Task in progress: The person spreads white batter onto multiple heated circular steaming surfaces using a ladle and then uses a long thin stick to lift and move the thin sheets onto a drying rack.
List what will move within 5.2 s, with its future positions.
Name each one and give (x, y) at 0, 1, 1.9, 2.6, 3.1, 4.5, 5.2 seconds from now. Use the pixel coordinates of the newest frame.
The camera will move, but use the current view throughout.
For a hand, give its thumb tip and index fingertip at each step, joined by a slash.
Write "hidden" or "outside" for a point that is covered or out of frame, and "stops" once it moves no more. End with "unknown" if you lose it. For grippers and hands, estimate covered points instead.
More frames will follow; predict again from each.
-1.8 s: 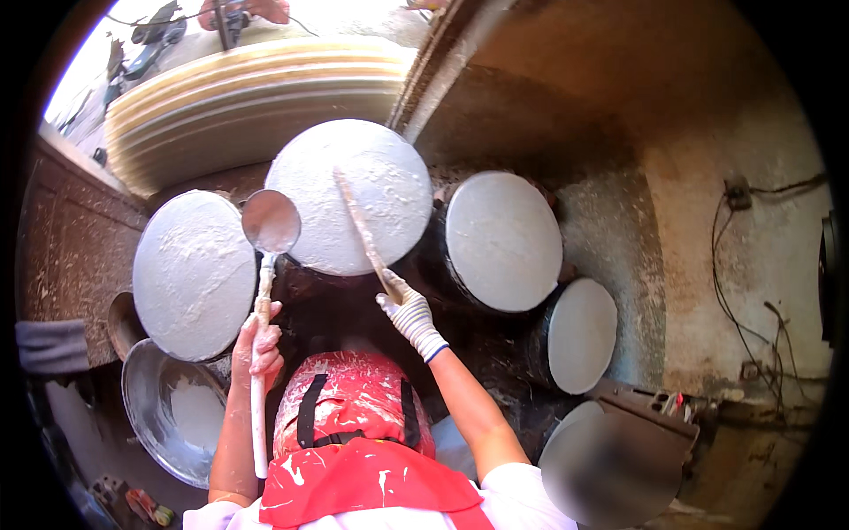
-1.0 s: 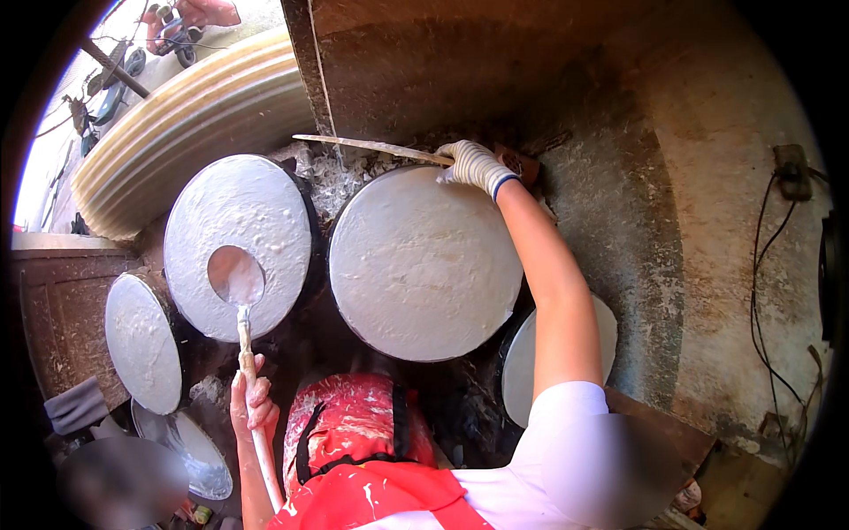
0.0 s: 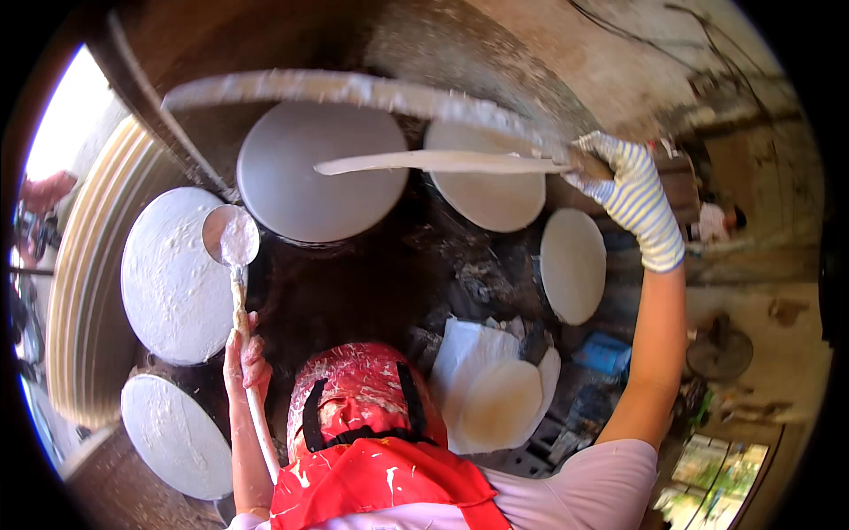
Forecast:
long-handled metal ladle: (243, 331) (449, 367) (290, 481) (280, 446) (287, 497) (372, 207) (348, 162)
long thin wooden stick: (385, 95) (456, 363) (277, 445) (282, 455) (268, 469) (426, 183) (414, 207)
thin round white sheet: (435, 162) (532, 386) (524, 386) stops
left hand: (232, 333)/(251, 315) (445, 362)/(459, 354) (277, 477)/(279, 473) (268, 444)/(274, 441) (272, 498)/(271, 488) (379, 171)/(380, 174) (360, 162)/(361, 134)
right hand: (571, 174)/(574, 154) (471, 400)/(477, 387) (308, 442)/(301, 434) (306, 453)/(299, 448) (338, 443)/(315, 447) (465, 262)/(465, 239) (402, 288)/(411, 272)

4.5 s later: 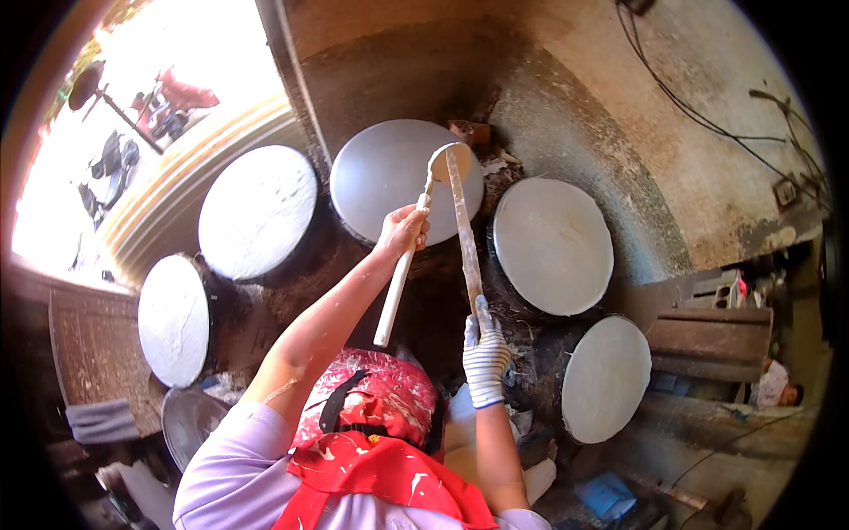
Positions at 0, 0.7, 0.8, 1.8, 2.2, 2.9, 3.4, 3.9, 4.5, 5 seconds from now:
long-handled metal ladle: (413, 238) (412, 196) (417, 189) (359, 193) (344, 200) (323, 222) (311, 242) (300, 252) (306, 242) (324, 278)
long thin wooden stick: (466, 236) (458, 257) (462, 252) (467, 199) (461, 191) (399, 183) (391, 193) (402, 203) (442, 174) (420, 249)
left hand: (428, 211)/(430, 214) (422, 199)/(431, 177) (426, 190)/(434, 168) (368, 186)/(368, 171) (355, 187)/(358, 185) (328, 203)/(333, 207) (311, 223)/(317, 225) (299, 233)/(307, 236) (313, 224)/(318, 233) (335, 271)/(343, 274)
right hand: (472, 320)/(482, 299) (415, 319)/(430, 311) (420, 305)/(433, 299) (440, 237)/(451, 234) (445, 237)/(451, 232) (422, 229)/(422, 219) (429, 235)/(425, 226) (458, 231)/(453, 224) (475, 218)/(473, 210) (462, 296)/(466, 280)

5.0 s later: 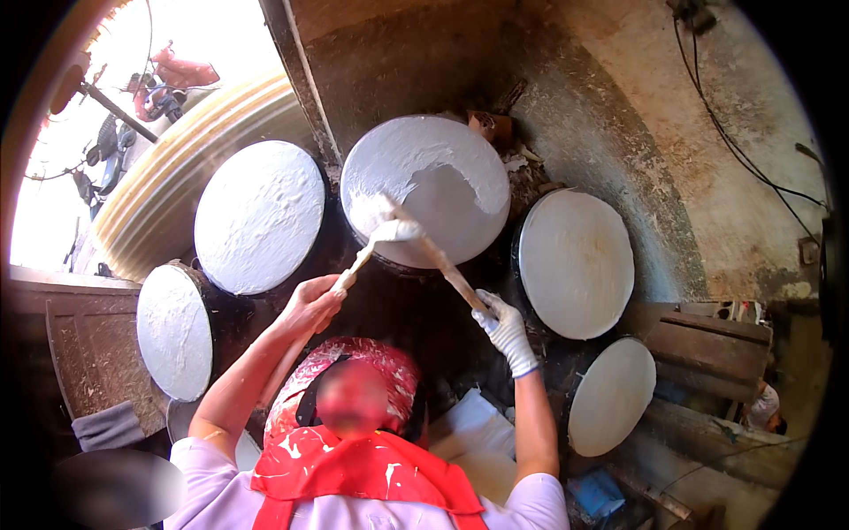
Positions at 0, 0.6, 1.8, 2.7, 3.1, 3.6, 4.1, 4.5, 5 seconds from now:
long-handled metal ladle: (332, 294) (261, 307) (350, 319) (354, 317) (329, 312) (324, 317) (308, 311) (332, 292) (337, 237)
long thin wooden stick: (435, 256) (394, 278) (496, 246) (495, 244) (515, 216) (471, 218) (464, 226) (488, 213) (465, 250)
left hand: (344, 289)/(352, 288) (259, 298)/(279, 291) (347, 325)/(368, 312) (347, 318)/(372, 308) (320, 321)/(347, 311) (319, 319)/(344, 314) (301, 310)/(326, 303) (325, 283)/(347, 275) (357, 211)/(358, 220)
right hand: (476, 312)/(482, 293) (387, 317)/(377, 317) (503, 301)/(491, 315) (513, 287)/(502, 305) (506, 280)/(517, 260) (462, 262)/(472, 247) (466, 276)/(475, 261) (478, 271)/(485, 257) (497, 299)/(490, 290)

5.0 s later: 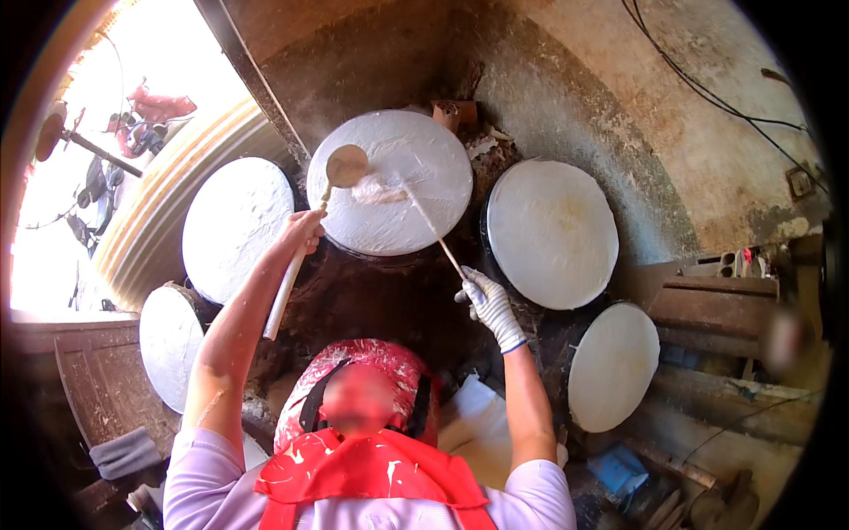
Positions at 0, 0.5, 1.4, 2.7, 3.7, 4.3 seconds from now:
long-handled metal ladle: (309, 236) (329, 224) (337, 217) (312, 327) (344, 441) (255, 449)
long thin wooden stick: (435, 232) (372, 261) (585, 161) (594, 342) (431, 434) (278, 410)
thin round white sheet: (552, 235) (552, 235) (552, 235) (559, 427) (481, 467) (454, 446)
left hand: (323, 208)/(327, 217) (333, 188)/(332, 196) (322, 218)/(354, 208) (311, 324)/(342, 323) (332, 436)/(361, 436) (250, 443)/(259, 441)
right hand: (473, 277)/(466, 269) (380, 325)/(389, 309) (596, 223)/(602, 223) (596, 472)/(613, 465) (442, 474)/(447, 466) (312, 451)/(309, 435)

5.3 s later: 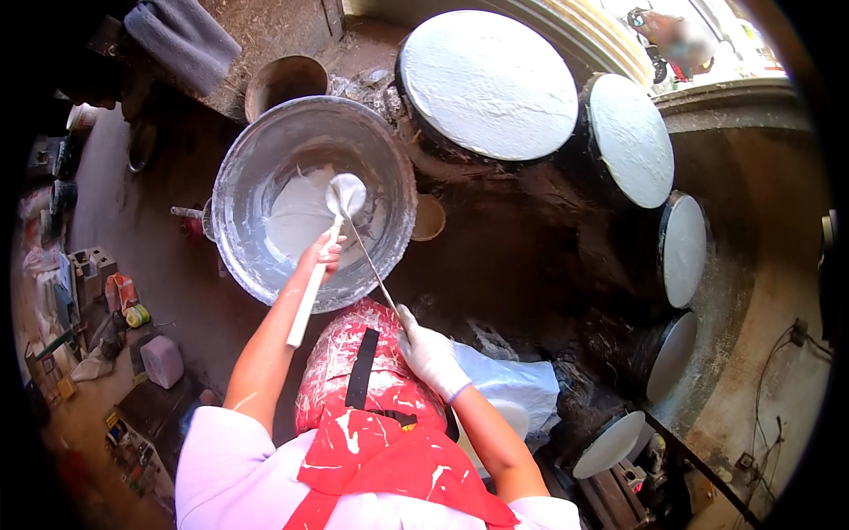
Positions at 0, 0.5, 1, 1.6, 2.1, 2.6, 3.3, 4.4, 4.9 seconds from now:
long-handled metal ladle: (324, 254) (294, 254) (309, 256) (648, 389) (663, 394) (685, 380) (686, 343) (684, 327) (684, 326)
long thin wooden stick: (373, 265) (403, 261) (481, 262) (646, 439) (647, 422) (641, 408) (664, 391) (676, 368) (679, 358)
left hand: (327, 232)/(342, 240) (295, 228)/(315, 234) (310, 237)/(327, 238) (659, 386)/(650, 389) (670, 400)/(665, 398) (683, 384)/(693, 384) (686, 350)/(693, 346) (690, 332)/(687, 325) (690, 331)/(686, 324)
right hand: (401, 337)/(405, 311) (446, 372)/(453, 345) (474, 376)/(480, 350) (605, 472)/(616, 470) (624, 433)/(629, 434) (627, 399)/(621, 400) (652, 381)/(648, 386) (660, 377)/(658, 377) (656, 381)/(659, 379)

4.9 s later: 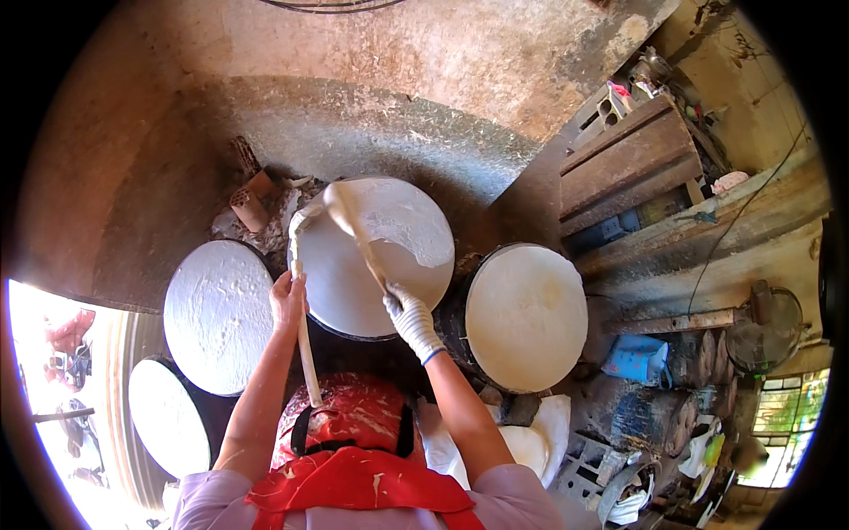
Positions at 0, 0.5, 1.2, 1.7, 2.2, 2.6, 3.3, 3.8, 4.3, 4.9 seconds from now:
long-handled metal ladle: (297, 291) (280, 316) (264, 343) (259, 338) (275, 371) (251, 363) (257, 397) (283, 396) (304, 401) (301, 393)
long thin wooden stick: (363, 245) (358, 250) (394, 230) (369, 273) (403, 292) (330, 314) (365, 346) (387, 337) (416, 320) (416, 341)
left hand: (303, 276)/(302, 272) (279, 300)/(284, 304) (263, 329)/(272, 324) (257, 318)/(265, 316) (279, 363)/(285, 366) (249, 361)/(268, 347) (255, 394)/(272, 382) (276, 395)/(292, 381) (298, 397)/(315, 382) (292, 388)/(312, 376)
right hand: (392, 299)/(392, 286) (394, 291)/(389, 281) (428, 268)/(424, 257) (427, 289)/(421, 279) (441, 342)/(440, 329) (325, 361)/(326, 350) (380, 376)/(374, 378) (410, 376)/(405, 392) (449, 350)/(444, 366) (444, 381)/(437, 395)

